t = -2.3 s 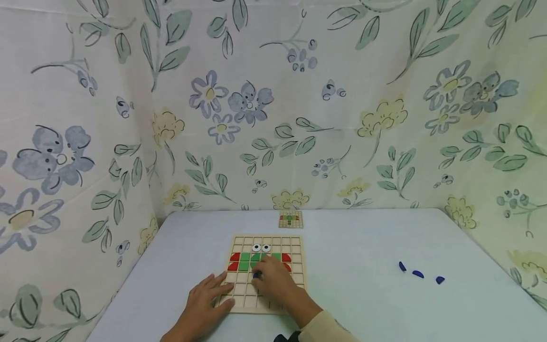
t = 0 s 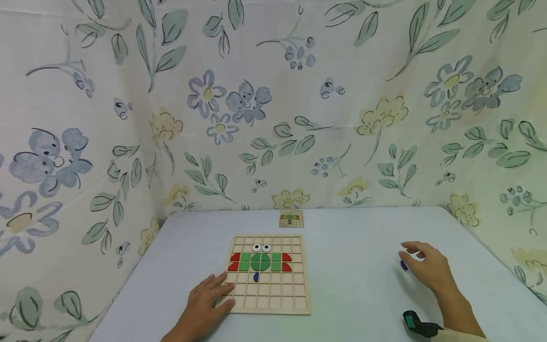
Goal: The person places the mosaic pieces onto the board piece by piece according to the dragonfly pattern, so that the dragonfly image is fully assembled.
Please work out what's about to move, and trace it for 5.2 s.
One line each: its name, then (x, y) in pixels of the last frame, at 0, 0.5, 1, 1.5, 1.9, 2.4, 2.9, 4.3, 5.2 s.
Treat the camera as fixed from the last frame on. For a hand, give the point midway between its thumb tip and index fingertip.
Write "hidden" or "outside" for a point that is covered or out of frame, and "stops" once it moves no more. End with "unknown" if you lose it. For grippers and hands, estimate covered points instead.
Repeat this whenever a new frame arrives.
blue semicircle mosaic piece: (403, 265) (403, 265) (402, 266) (406, 263) (401, 248) (378, 239) (341, 245) (264, 273) (262, 277)
right hand: (402, 250) (404, 262) (406, 262) (405, 266) (400, 251) (379, 242) (339, 250) (260, 277) (289, 258)

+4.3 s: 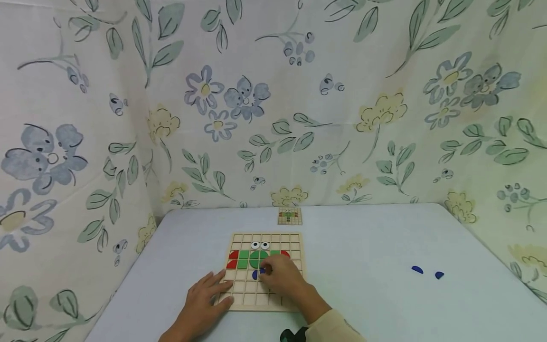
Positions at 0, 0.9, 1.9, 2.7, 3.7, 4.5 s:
blue semicircle mosaic piece: (417, 270) (417, 270) (417, 270) (417, 270) (416, 268) (390, 248)
right hand: (258, 275) (288, 256) (405, 244) (414, 269) (415, 270) (388, 252)

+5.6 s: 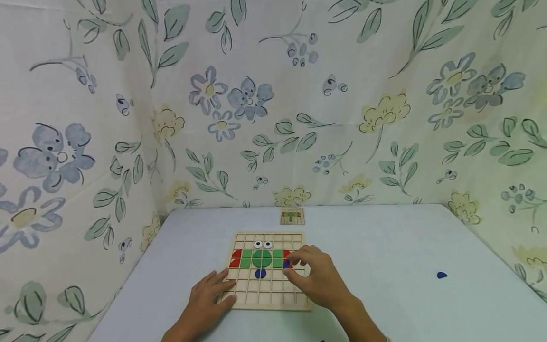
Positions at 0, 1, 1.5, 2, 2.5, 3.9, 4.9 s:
blue semicircle mosaic piece: (286, 264) (256, 281) (255, 283) stops
right hand: (283, 270) (251, 286) (252, 288) (256, 283) (294, 269) (444, 251) (441, 273)

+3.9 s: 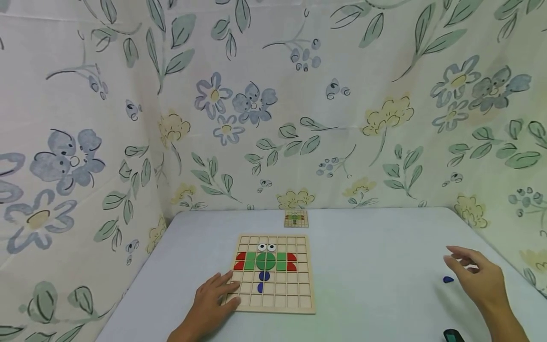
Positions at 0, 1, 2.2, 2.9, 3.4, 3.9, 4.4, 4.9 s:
blue semicircle mosaic piece: (448, 279) (443, 283) (436, 251) (382, 253) (319, 260) (288, 267) (271, 278) (267, 284)
right hand: (450, 255) (447, 277) (433, 254) (379, 256) (312, 263) (280, 271) (264, 281) (262, 289)

